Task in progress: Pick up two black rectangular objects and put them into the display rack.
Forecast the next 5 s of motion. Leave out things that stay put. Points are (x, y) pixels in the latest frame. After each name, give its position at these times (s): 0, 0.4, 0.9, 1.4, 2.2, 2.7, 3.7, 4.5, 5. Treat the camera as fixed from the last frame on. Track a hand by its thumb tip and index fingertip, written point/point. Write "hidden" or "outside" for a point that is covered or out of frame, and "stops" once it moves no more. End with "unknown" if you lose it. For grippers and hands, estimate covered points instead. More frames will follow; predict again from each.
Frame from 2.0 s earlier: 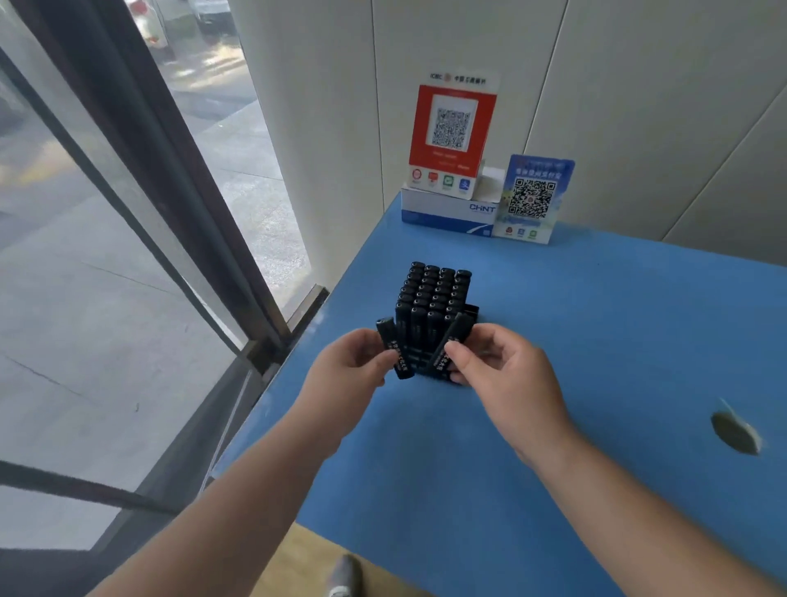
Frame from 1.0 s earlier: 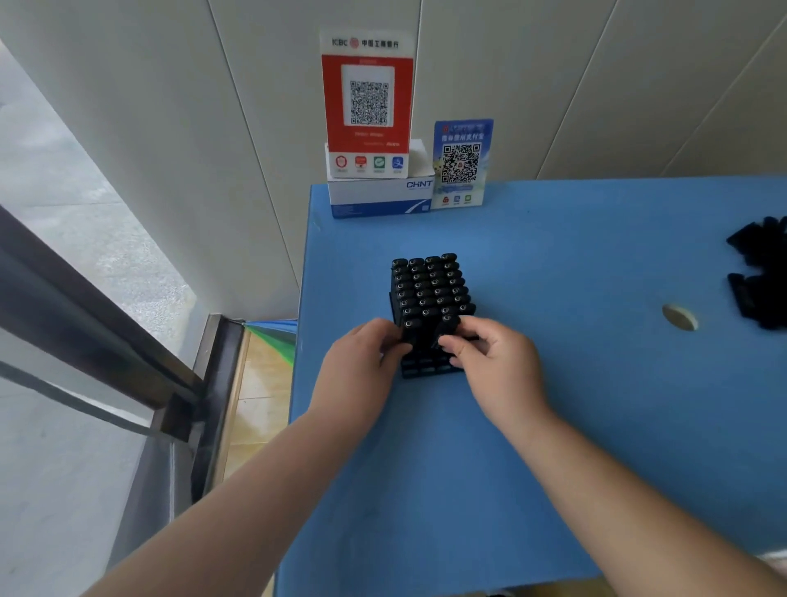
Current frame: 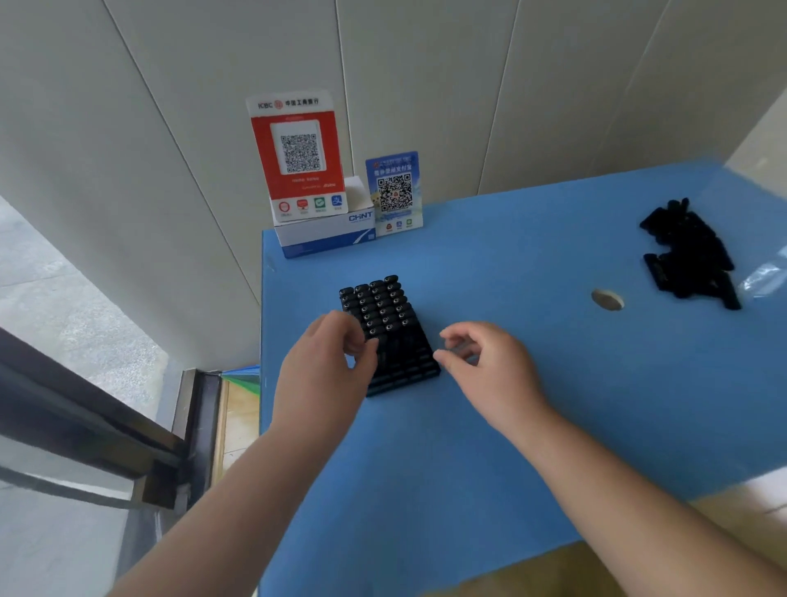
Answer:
black lighter: (728, 292) (728, 292) (728, 292) (728, 292) (749, 278) (752, 251) outside (726, 309) (592, 468)
black lighter: hidden hidden (722, 253) (722, 253) (722, 253) (721, 257) outside (743, 300) (611, 416)
left hand: (368, 345)/(355, 348) (530, 363)/(526, 328) outside outside (742, 292)/(757, 286) (774, 260)/(777, 258) outside (756, 304)/(753, 296) (614, 465)/(622, 453)
right hand: (437, 355)/(440, 342) (673, 371)/(675, 342) outside outside outside (737, 260)/(734, 251) outside (770, 290)/(751, 292) (633, 408)/(620, 409)

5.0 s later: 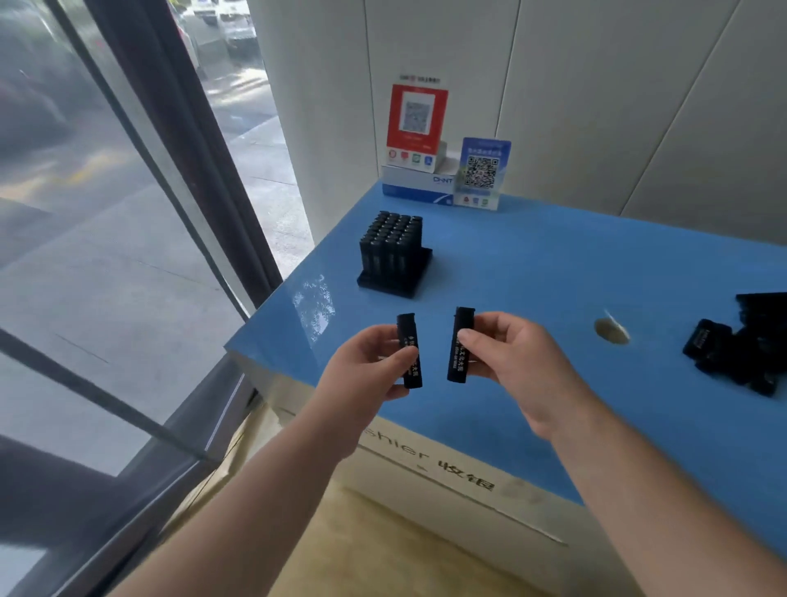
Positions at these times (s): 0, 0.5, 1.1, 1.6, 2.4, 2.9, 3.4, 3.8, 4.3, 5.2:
black lighter: (409, 351) (356, 295) (377, 231) (379, 243) hidden hidden hidden hidden hidden hidden
black lighter: (460, 345) (406, 295) (413, 265) (413, 259) (406, 260) (406, 262) (402, 261) hidden hidden hidden
left hand: (414, 347)/(418, 336) (358, 293)/(359, 286) (381, 229)/(385, 219) (387, 250)/(389, 246) (384, 256)/(385, 250) (380, 254)/(386, 247) (378, 257)/(387, 246) (405, 261)/(417, 242) (516, 345)/(549, 306) outside
right hand: (463, 333)/(455, 329) (405, 282)/(402, 278) (413, 251)/(413, 252) (413, 255)/(410, 247) (405, 259)/(400, 249) (403, 262)/(398, 249) (400, 264)/(392, 249) (463, 294)/(462, 276) (607, 429)/(657, 418) outside

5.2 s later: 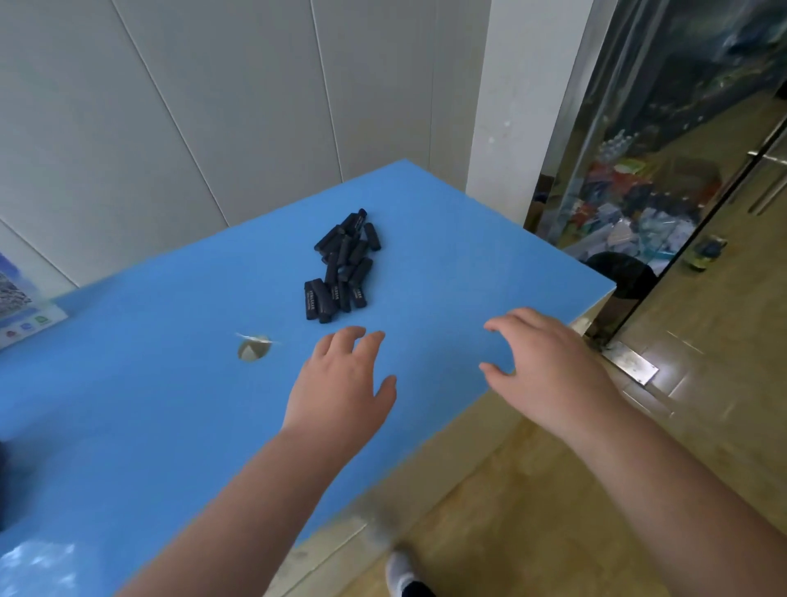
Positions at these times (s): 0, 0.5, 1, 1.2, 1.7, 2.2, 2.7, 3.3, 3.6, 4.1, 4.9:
black lighter: hidden hidden hidden hidden hidden hidden (345, 249) (336, 278) (297, 322) (109, 566) outside
black lighter: (360, 272) (360, 272) (360, 272) (360, 272) (360, 272) (365, 287) (379, 262) (384, 269) (343, 301) (180, 495) outside
left hand: (390, 374)/(375, 330) (367, 281)/(359, 269) (341, 270)/(342, 269) (335, 275)/(341, 269) (334, 273)/(338, 268) (334, 258)/(335, 260) (344, 260)/(350, 244) (339, 279)/(343, 276) (304, 328)/(307, 316) (120, 571)/(122, 558) outside
right hand: (481, 358)/(487, 322) (452, 290)/(456, 267) (422, 270)/(418, 255) (419, 266)/(412, 252) (412, 269)/(399, 254) (378, 295)/(362, 276) (386, 260)/(390, 262) (384, 264)/(379, 258) (345, 301)/(339, 300) (176, 500)/(163, 510) outside

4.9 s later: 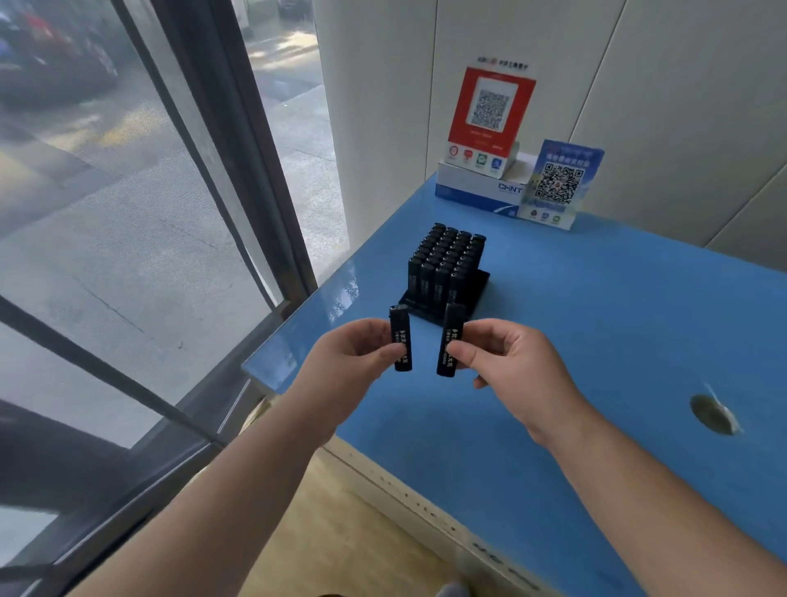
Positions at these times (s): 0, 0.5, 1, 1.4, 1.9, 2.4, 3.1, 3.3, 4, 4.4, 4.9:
black lighter: (401, 337) (400, 277) (408, 279) (408, 279) (412, 284) (409, 281) hidden hidden hidden hidden hidden
black lighter: (450, 340) (423, 265) (409, 253) (407, 253) (410, 268) (411, 275) hidden hidden hidden hidden hidden
left hand: (400, 345)/(408, 335) (400, 285)/(399, 278) (403, 290)/(405, 281) (403, 290)/(409, 283) (404, 295)/(401, 288) (404, 294)/(397, 284) (446, 310)/(453, 293) (512, 372)/(530, 338) outside outside outside
right hand: (450, 344)/(452, 332) (437, 295)/(437, 284) (433, 289)/(436, 273) (428, 289)/(431, 275) (427, 297)/(428, 290) (429, 299)/(426, 295) (522, 361)/(538, 349) (619, 471)/(654, 455) outside outside outside

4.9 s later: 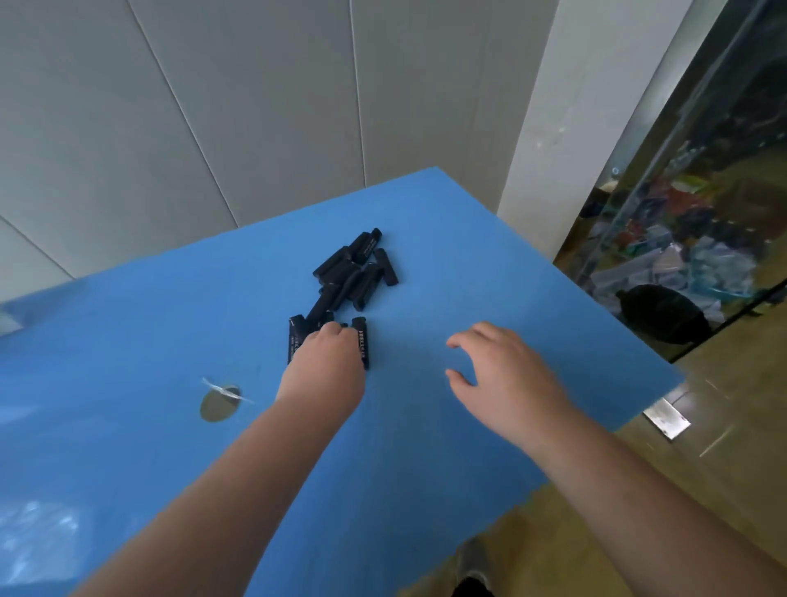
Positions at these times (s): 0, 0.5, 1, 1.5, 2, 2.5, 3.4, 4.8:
black lighter: (350, 340) (357, 334) (366, 331) (359, 330) (325, 366) (139, 545) outside outside
black lighter: (362, 342) (362, 342) (384, 342) (392, 334) (383, 335) (227, 470) outside outside
left hand: (346, 355)/(346, 360) (359, 342)/(348, 337) (375, 339)/(373, 350) (366, 335)/(367, 332) (337, 364)/(336, 365) (111, 554)/(126, 533) outside outside
right hand: (449, 366)/(449, 341) (442, 334)/(434, 316) (383, 331)/(411, 331) (400, 335)/(414, 336) (379, 334)/(380, 324) (194, 467)/(193, 490) outside outside

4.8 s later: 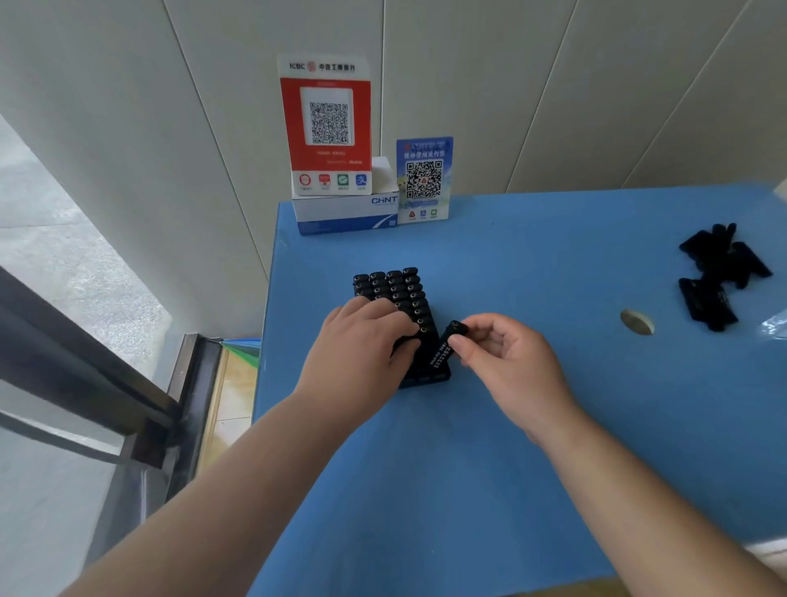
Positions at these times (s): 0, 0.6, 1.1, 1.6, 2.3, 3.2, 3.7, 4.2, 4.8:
black lighter: (705, 298) (705, 298) (705, 298) (705, 298) (705, 298) (705, 298) (707, 292) (710, 287) (736, 275)
left hand: (413, 341)/(413, 333) (402, 358)/(408, 344) (401, 358)/(410, 340) (499, 369)/(507, 322) outside outside (757, 310)/(739, 296) (729, 301)/(718, 295) (751, 287)/(766, 276)
right hand: (451, 338)/(454, 329) (436, 352)/(431, 348) (432, 351)/(429, 348) (587, 384)/(599, 359) outside outside outside outside (751, 297)/(730, 293)

